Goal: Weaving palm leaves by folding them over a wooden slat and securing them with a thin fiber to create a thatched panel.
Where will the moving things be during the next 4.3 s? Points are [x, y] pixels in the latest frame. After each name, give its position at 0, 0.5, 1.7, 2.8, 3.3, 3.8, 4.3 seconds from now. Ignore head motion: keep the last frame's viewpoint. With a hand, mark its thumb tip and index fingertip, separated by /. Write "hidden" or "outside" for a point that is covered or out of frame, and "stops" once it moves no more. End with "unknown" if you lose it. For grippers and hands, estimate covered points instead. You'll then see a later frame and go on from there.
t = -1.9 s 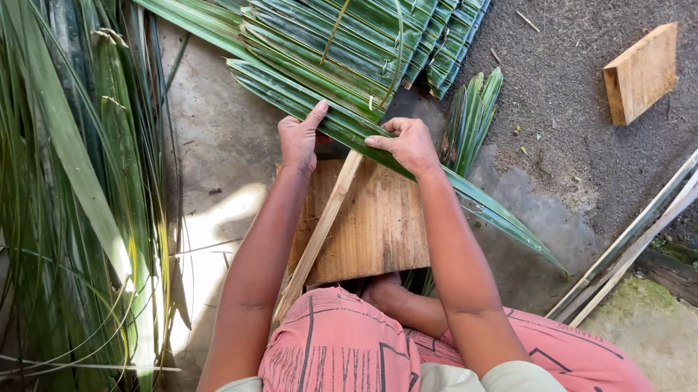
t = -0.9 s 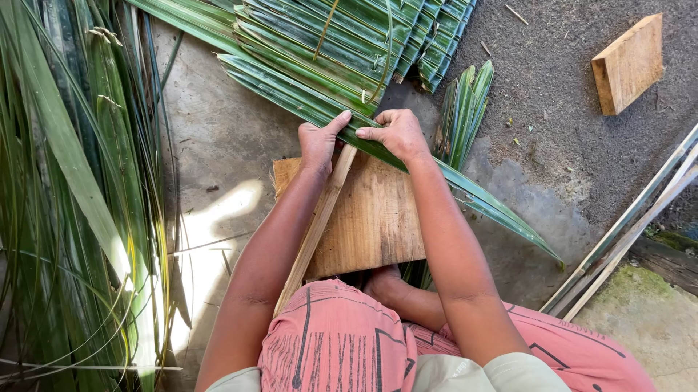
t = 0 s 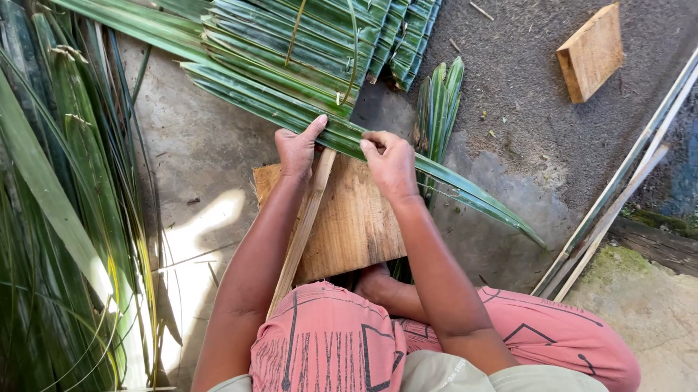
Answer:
ribbed green palm leaf with torn edge: [344, 136] [345, 136] [332, 131] [248, 94] [237, 105] stops
left hand: [323, 115]/[316, 124] [325, 114]/[317, 119] [319, 114]/[312, 119] [92, 95]/[99, 70] [315, 108]/[300, 109] [311, 106]/[299, 111] [313, 95]/[297, 116]
right hand: [363, 143]/[363, 137] [355, 153]/[361, 140] [326, 134]/[338, 140] [330, 133]/[328, 126] [324, 130]/[327, 121] [335, 150]/[346, 135] [335, 148]/[345, 90]

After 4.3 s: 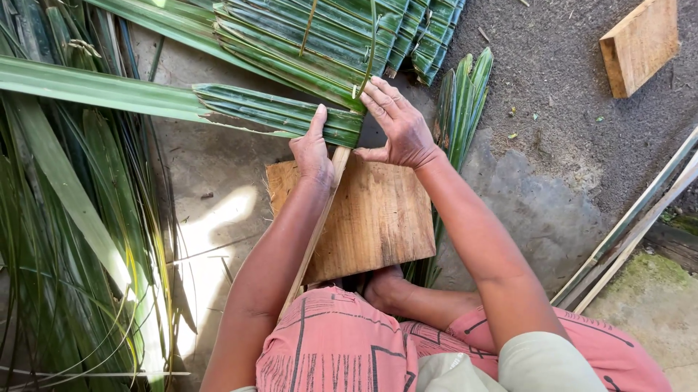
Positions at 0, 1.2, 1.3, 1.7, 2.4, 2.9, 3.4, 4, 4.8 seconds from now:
ribbed green palm leaf with torn edge: [251, 109] [241, 101] [241, 101] [244, 101] [253, 101] [260, 87] [266, 78] [276, 75] [271, 68]
left hand: [327, 96]/[311, 116] [324, 107]/[318, 114] [325, 107]/[318, 114] [324, 107]/[318, 114] [328, 101]/[320, 112] [335, 98]/[326, 110] [349, 82]/[340, 89] [348, 83]/[331, 79] [345, 80]/[342, 82]
right hand: [348, 152]/[360, 92] [347, 107]/[358, 109] [350, 112]/[357, 109] [355, 110]/[366, 110] [352, 145]/[349, 165] [355, 133]/[349, 153] [367, 123]/[363, 142] [376, 93]/[370, 100] [498, 132]/[498, 132]

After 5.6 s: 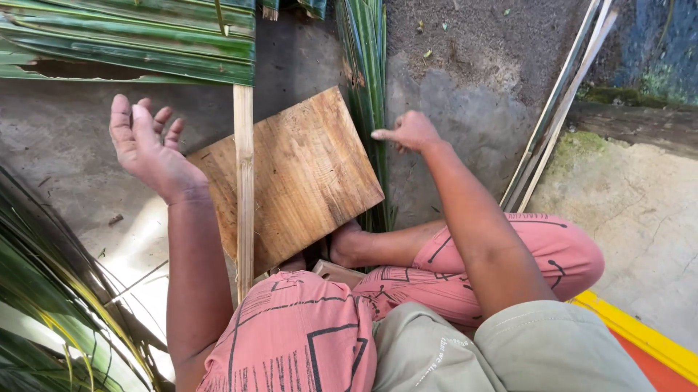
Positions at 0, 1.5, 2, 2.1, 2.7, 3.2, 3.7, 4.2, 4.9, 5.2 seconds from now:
narrow dark palm leaf with brown patch: [351, 82] [345, 110] [389, 107] [382, 109] [395, 104] [309, 111] stops
broad glossy green palm leaf: hidden hidden [361, 100] [361, 100] [361, 100] [372, 107] [306, 91] [233, 132] [235, 121] [234, 122]
left hand: [135, 105]/[119, 97] [108, 242]/[119, 234] [140, 197]/[146, 188] [168, 189]/[174, 185] [205, 179]/[213, 179] [210, 175]/[218, 172] [276, 196]/[260, 156] [187, 127]/[187, 137] [191, 116]/[192, 128] [189, 118]/[191, 133]
right hand: [373, 135]/[399, 143] [359, 146]/[377, 130] [403, 124]/[396, 115] [403, 126]/[402, 117] [407, 121]/[408, 116] [373, 143]/[391, 135] [394, 114]/[377, 90] [260, 135]/[267, 127] [240, 117]/[251, 113] [241, 117]/[252, 115]

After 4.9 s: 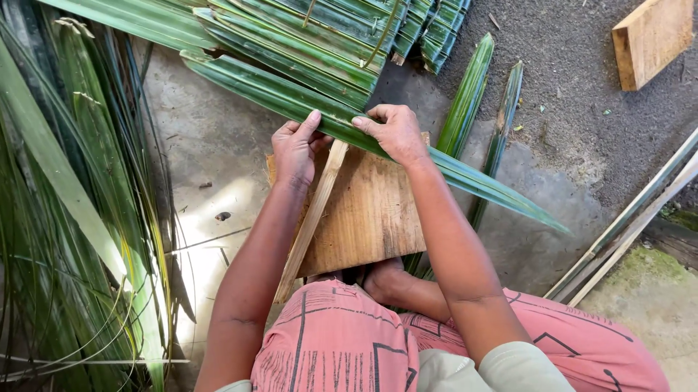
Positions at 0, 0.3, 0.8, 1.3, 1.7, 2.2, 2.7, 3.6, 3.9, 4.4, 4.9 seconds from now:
broad glossy green palm leaf: [347, 126] [346, 127] [345, 126] [346, 125] [348, 124] [351, 125] [344, 122] [304, 99] [278, 97] [272, 99] [267, 106]
left hand: [317, 111]/[313, 121] [315, 113]/[310, 125] [330, 108]/[323, 115] [335, 106]/[329, 111] [336, 107]/[330, 114] [334, 104]/[329, 115] [329, 106]/[324, 118] [288, 120]/[344, 123] [122, 120]/[170, 83] [332, 103]/[324, 114] [335, 100]/[321, 107]
right hand: [355, 124]/[363, 123] [355, 125]/[363, 125] [354, 126]/[364, 124] [356, 122]/[363, 120] [363, 122]/[377, 106] [361, 141]/[371, 130] [341, 128]/[355, 131] [342, 118]/[343, 114] [346, 119]/[348, 113] [344, 122]/[348, 112] [345, 140]/[353, 123]

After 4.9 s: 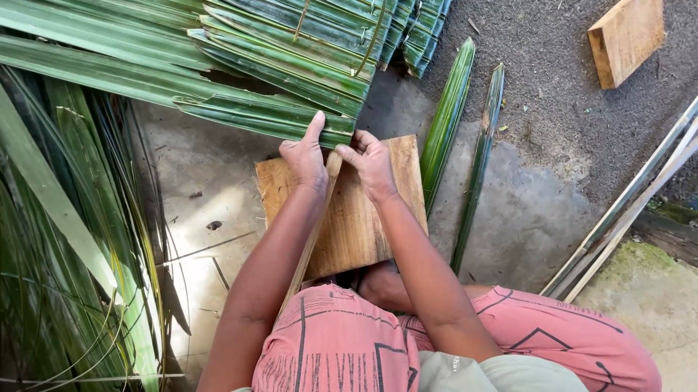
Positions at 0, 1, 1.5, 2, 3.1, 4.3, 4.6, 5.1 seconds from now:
broad glossy green palm leaf: [256, 117] [261, 106] [261, 99] [257, 97] [251, 91] stops
thin green fiber strip: [376, 35] [376, 35] [376, 35] [376, 35] [368, 32] [389, 84] [368, 118] [361, 129]
left hand: [324, 109]/[310, 116] [321, 110]/[315, 109] [327, 99]/[318, 102] [332, 98]/[315, 97] [321, 94]/[315, 95] [323, 85]/[310, 98] stops
right hand: [335, 147]/[342, 130] [340, 143]/[355, 92] [343, 135]/[354, 94] [377, 86]/[371, 98] [359, 41]/[361, 27] [341, 86]/[345, 83] [337, 87]/[340, 87] [334, 89]/[337, 90]

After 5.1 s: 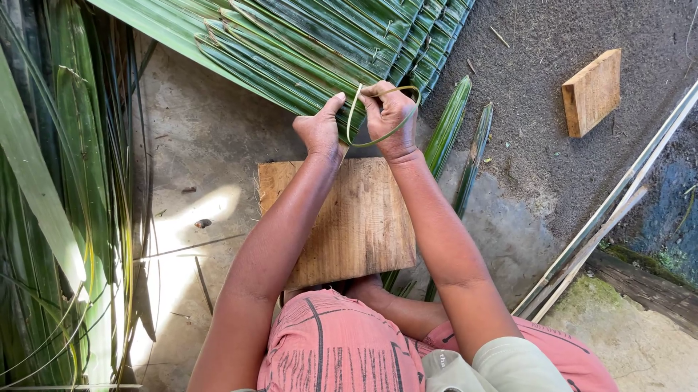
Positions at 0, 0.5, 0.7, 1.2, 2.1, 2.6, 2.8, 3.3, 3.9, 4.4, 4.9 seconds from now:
broad glossy green palm leaf: [269, 84] [269, 82] [269, 83] [266, 83] [278, 80] [284, 74] [283, 73] [279, 75] [282, 77] [272, 78] [268, 84]
thatched palm panel on wooden slat: [312, 52] [312, 50] [311, 50] [310, 53] [319, 42] [326, 41] [325, 40] [321, 43] [325, 46] [314, 43] [314, 42]
thin green fiber strip: [393, 131] [380, 152] [397, 106] [398, 71] [381, 43] [383, 53] [354, 75] [354, 80] [361, 86] [355, 94] [354, 107]
left hand: [347, 90]/[329, 99] [345, 91]/[327, 102] [346, 91]/[327, 101] [346, 87]/[325, 99] [351, 96]/[335, 98] [359, 87]/[335, 94] [363, 85]/[336, 96] [353, 90]/[332, 97] [354, 93]/[336, 95] [347, 97]/[331, 99] [335, 108]/[325, 112]
right hand: [358, 94]/[361, 95] [355, 95]/[357, 96] [359, 94]/[361, 91] [376, 91]/[375, 89] [361, 105]/[366, 95] [350, 112]/[356, 108] [352, 113]/[352, 121] [354, 102]/[355, 110] [357, 104]/[365, 111] [370, 109]/[364, 123] [340, 132]/[338, 131]

